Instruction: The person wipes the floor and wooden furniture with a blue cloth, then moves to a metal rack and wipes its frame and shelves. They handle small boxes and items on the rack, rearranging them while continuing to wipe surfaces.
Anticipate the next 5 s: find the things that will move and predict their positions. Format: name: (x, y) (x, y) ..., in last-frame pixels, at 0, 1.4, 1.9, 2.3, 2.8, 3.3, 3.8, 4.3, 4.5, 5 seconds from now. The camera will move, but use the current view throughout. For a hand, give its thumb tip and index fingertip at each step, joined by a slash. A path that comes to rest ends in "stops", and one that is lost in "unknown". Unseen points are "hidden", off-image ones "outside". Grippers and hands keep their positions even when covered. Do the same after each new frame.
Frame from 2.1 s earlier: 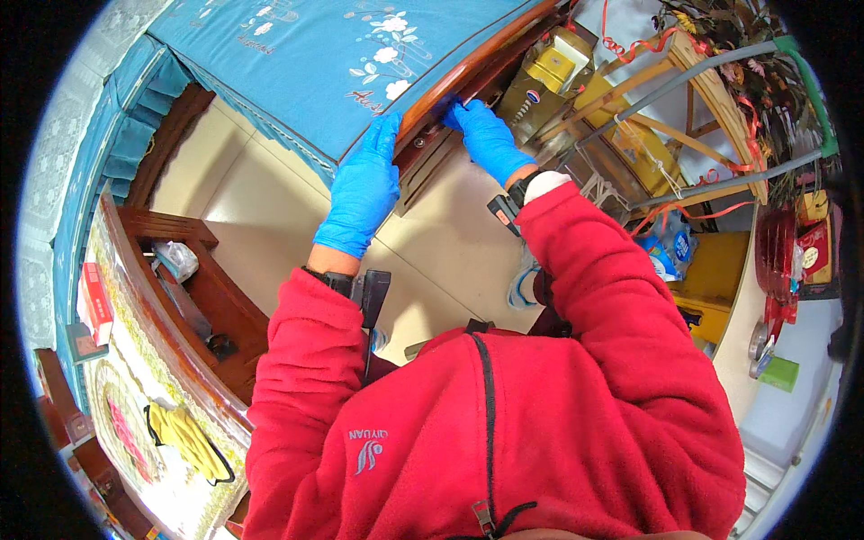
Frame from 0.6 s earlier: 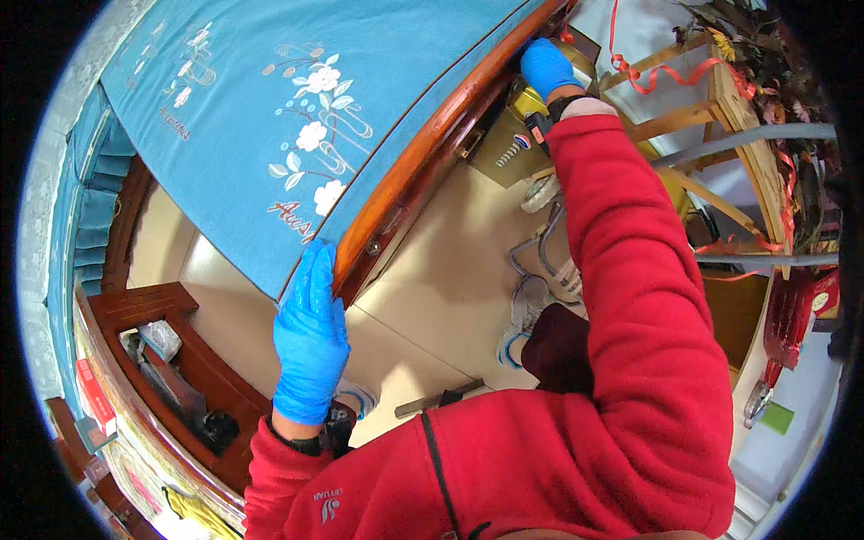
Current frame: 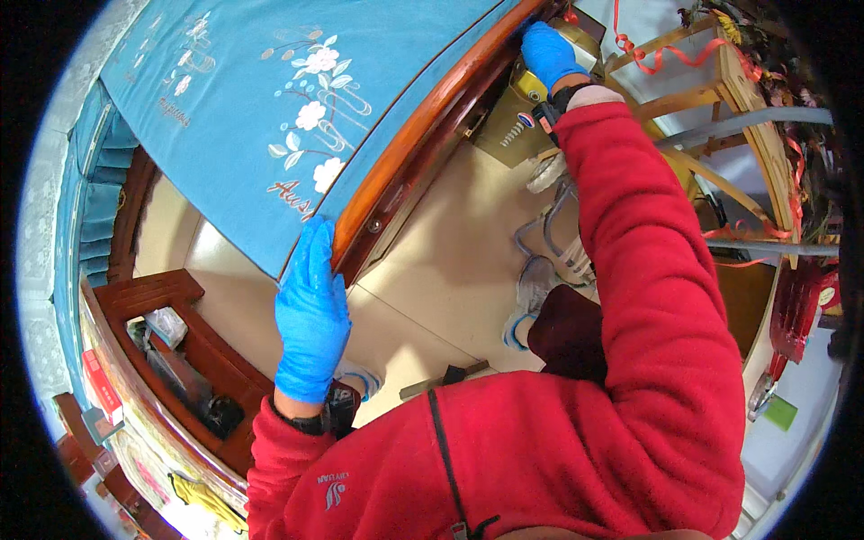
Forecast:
dark blue cleaning cloth: (529, 32) (418, 191) (469, 131) (499, 100) (440, 167) (363, 257) (377, 268) (420, 194) (430, 174) (394, 235)
left hand: (329, 280)/(324, 220) (335, 256)/(330, 204) (331, 267)/(329, 212) (332, 277)/(326, 219) (331, 262)/(329, 208) (319, 282)/(320, 223) (330, 281)/(321, 226) stops
right hand: (526, 39)/(525, 38) (447, 144)/(425, 134) (465, 110)/(460, 93) (518, 54)/(500, 43) (464, 109)/(441, 100) (355, 255)/(349, 255) (381, 237)/(359, 223) (430, 167)/(425, 166) (437, 156)/(442, 149) (406, 210)/(398, 202)

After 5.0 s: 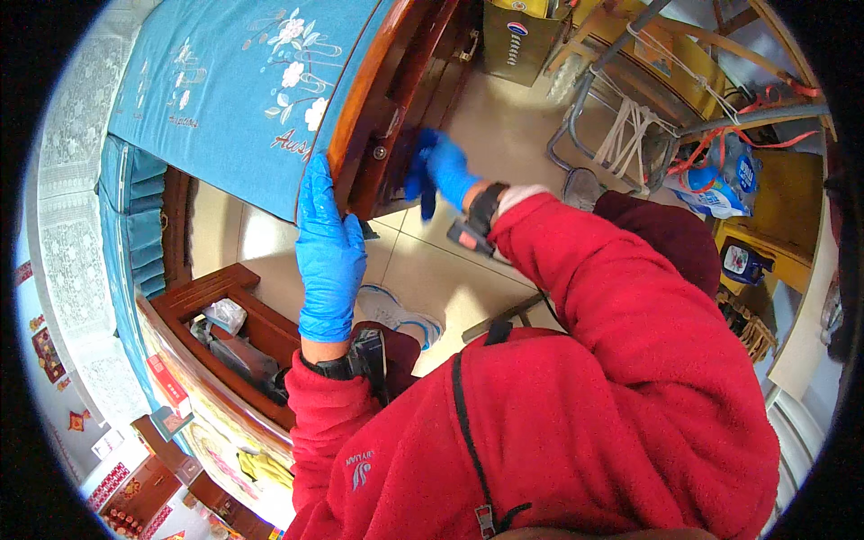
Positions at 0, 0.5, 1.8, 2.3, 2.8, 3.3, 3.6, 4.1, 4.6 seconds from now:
dark blue cleaning cloth: (420, 173) (435, 152) (463, 90) (413, 207) (393, 226) (414, 246) (367, 282) (238, 318) (243, 307)
left hand: (343, 217)/(317, 154) (347, 220)/(316, 157) (351, 222)/(322, 157) (337, 224)/(321, 175) (225, 244)/(207, 220) (318, 234)/(308, 206) (369, 282)/(352, 220) (212, 307)/(212, 295) (223, 306)/(219, 296)
right hand: (426, 145)/(417, 140) (439, 107)/(425, 112) (457, 76)/(452, 72) (417, 190)/(407, 180) (395, 212)/(377, 206) (405, 229)/(397, 236) (349, 258)/(335, 252) (349, 308)/(331, 288) (368, 220)/(344, 221)

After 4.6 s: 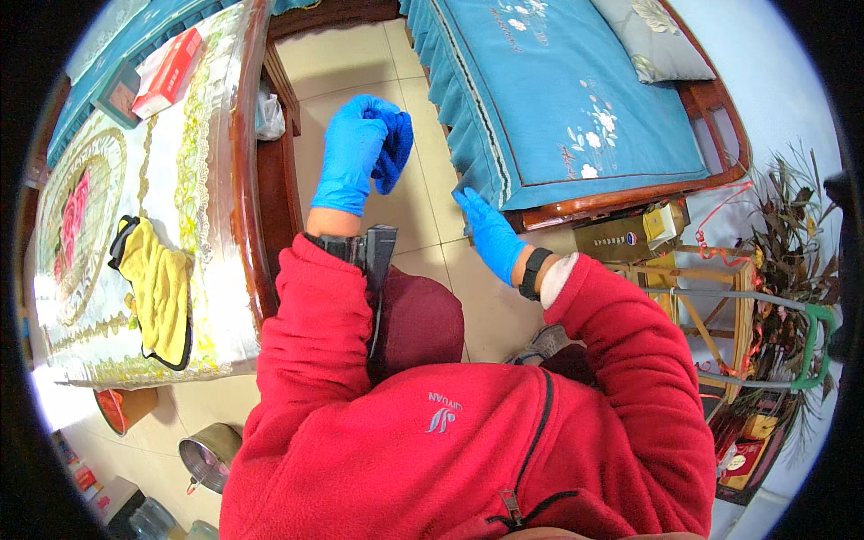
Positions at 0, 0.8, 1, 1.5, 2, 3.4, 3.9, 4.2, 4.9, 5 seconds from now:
dark blue cleaning cloth: (393, 148) (377, 154) (392, 144) (492, 216) (482, 221) (461, 187) (467, 198) (460, 188) (443, 131) (445, 134)
blue embroidered sofa seat cover: (560, 92) (592, 106) (604, 110) (606, 125) (599, 113) stops
left hand: (381, 123)/(394, 116) (362, 145)/(371, 131) (384, 136)/(397, 129) (493, 205)/(494, 200) (487, 215)/(485, 212) (465, 199)/(466, 197) (469, 215)/(474, 206) (460, 217)/(471, 196) (444, 152)/(452, 130) (449, 156)/(457, 138)
right hand: (484, 223)/(464, 203) (640, 166)/(644, 150) (604, 150)/(605, 129) (585, 159)/(588, 141) (592, 165)/(593, 144) (597, 174)/(595, 147) stops

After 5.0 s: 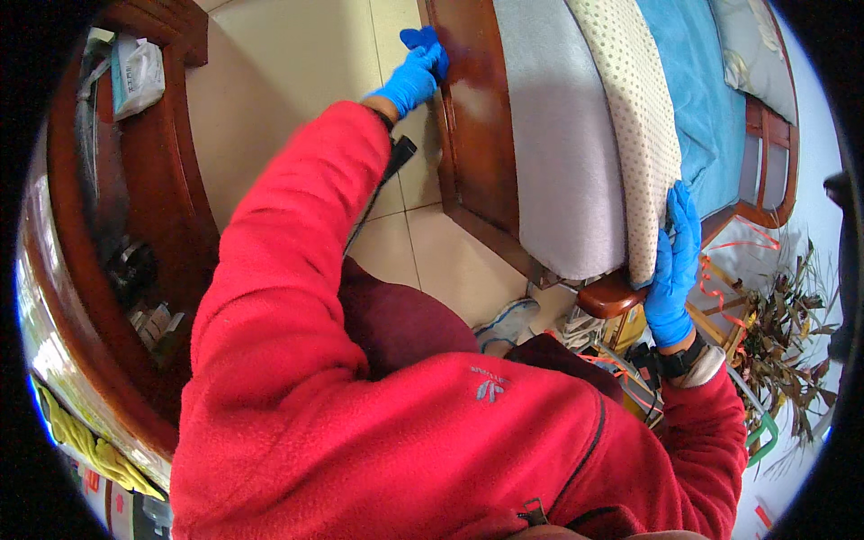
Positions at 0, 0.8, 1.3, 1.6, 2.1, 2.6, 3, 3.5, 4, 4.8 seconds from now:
dark blue cleaning cloth: (428, 49) (459, 31) (460, 100) (421, 85) (420, 107) (447, 196) (454, 156) (471, 201) (470, 42) outside
blue embroidered sofa seat cover: (683, 115) (683, 97) (683, 98) (684, 104) (687, 117) (688, 120) (688, 125) (685, 113) (679, 80) (681, 80)
left hand: (429, 80)/(445, 58) (490, 93)/(501, 46) (477, 85)/(471, 69) (447, 112)/(447, 98) (446, 124)/(446, 111) (457, 198)/(461, 199) (452, 162)/(456, 146) (487, 205)/(482, 203) (484, 57)/(483, 24) outside

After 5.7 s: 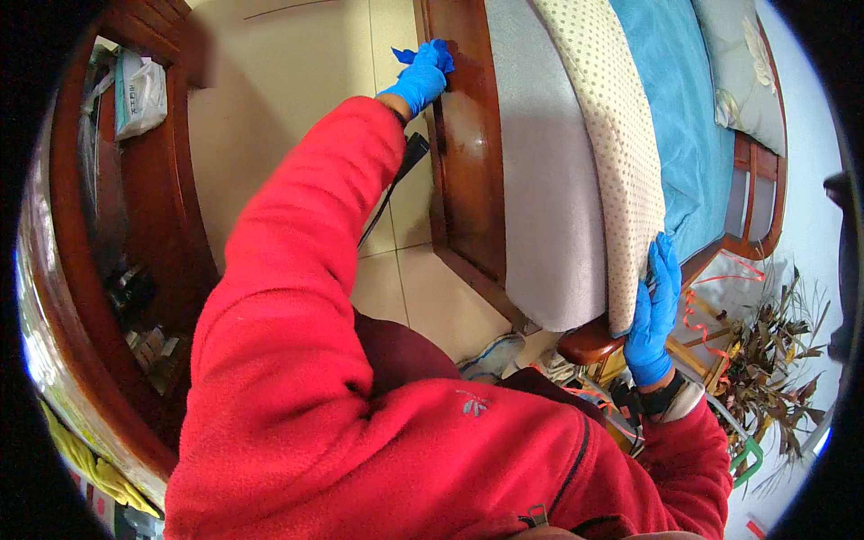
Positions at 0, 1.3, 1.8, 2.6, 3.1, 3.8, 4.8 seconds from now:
dark blue cleaning cloth: (429, 57) (436, 87) hidden (590, 401) (546, 406) (547, 403) (588, 268)
blue embroidered sofa seat cover: (668, 135) (674, 133) (729, 282) (718, 290) stops
left hand: (438, 77)/(448, 65) (423, 96)/(462, 57) unknown
right hand: (643, 284)/(656, 243) (646, 198)/(670, 176) (591, 310)/(581, 296) (585, 423)/(593, 371) (559, 405)/(551, 391) (559, 399)/(549, 391) (580, 289)/(585, 278)

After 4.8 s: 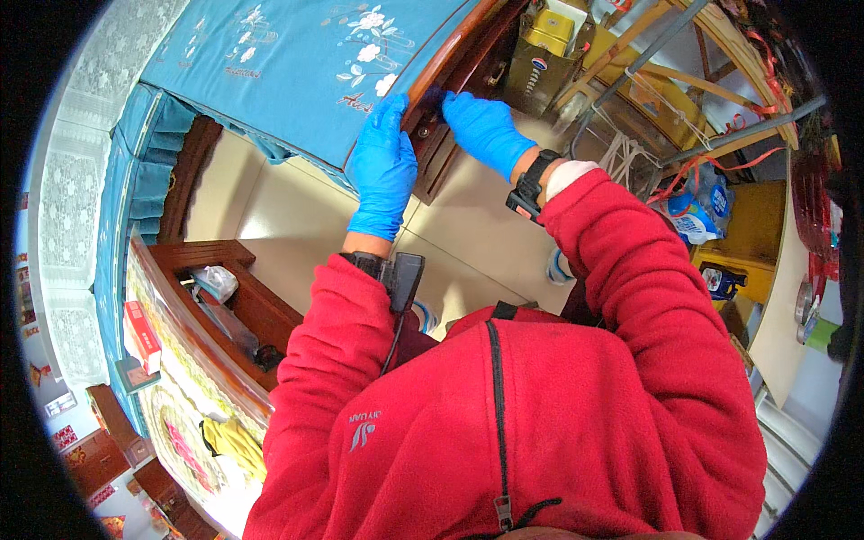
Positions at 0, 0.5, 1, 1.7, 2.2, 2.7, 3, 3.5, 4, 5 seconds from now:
dark blue cleaning cloth: (439, 104) (485, 154) (451, 140) (442, 131) (466, 147) (538, 177) (545, 165) (595, 168) (722, 242) (755, 313)
left hand: (398, 134)/(403, 98) (397, 134)/(403, 98) (399, 134)/(404, 96) (399, 134)/(403, 97) (417, 123)/(405, 95) (582, 488)/(585, 432) (674, 524)/(719, 389) (775, 494)/(819, 346) unknown
right hand: (459, 117)/(453, 109) (477, 131)/(472, 114) (450, 136)/(441, 108) (461, 138)/(436, 123) (476, 153)/(453, 140) (532, 165)/(515, 152) (540, 156)/(524, 147) (594, 154)/(578, 144) (731, 222)/(736, 194) (766, 304)/(775, 285)

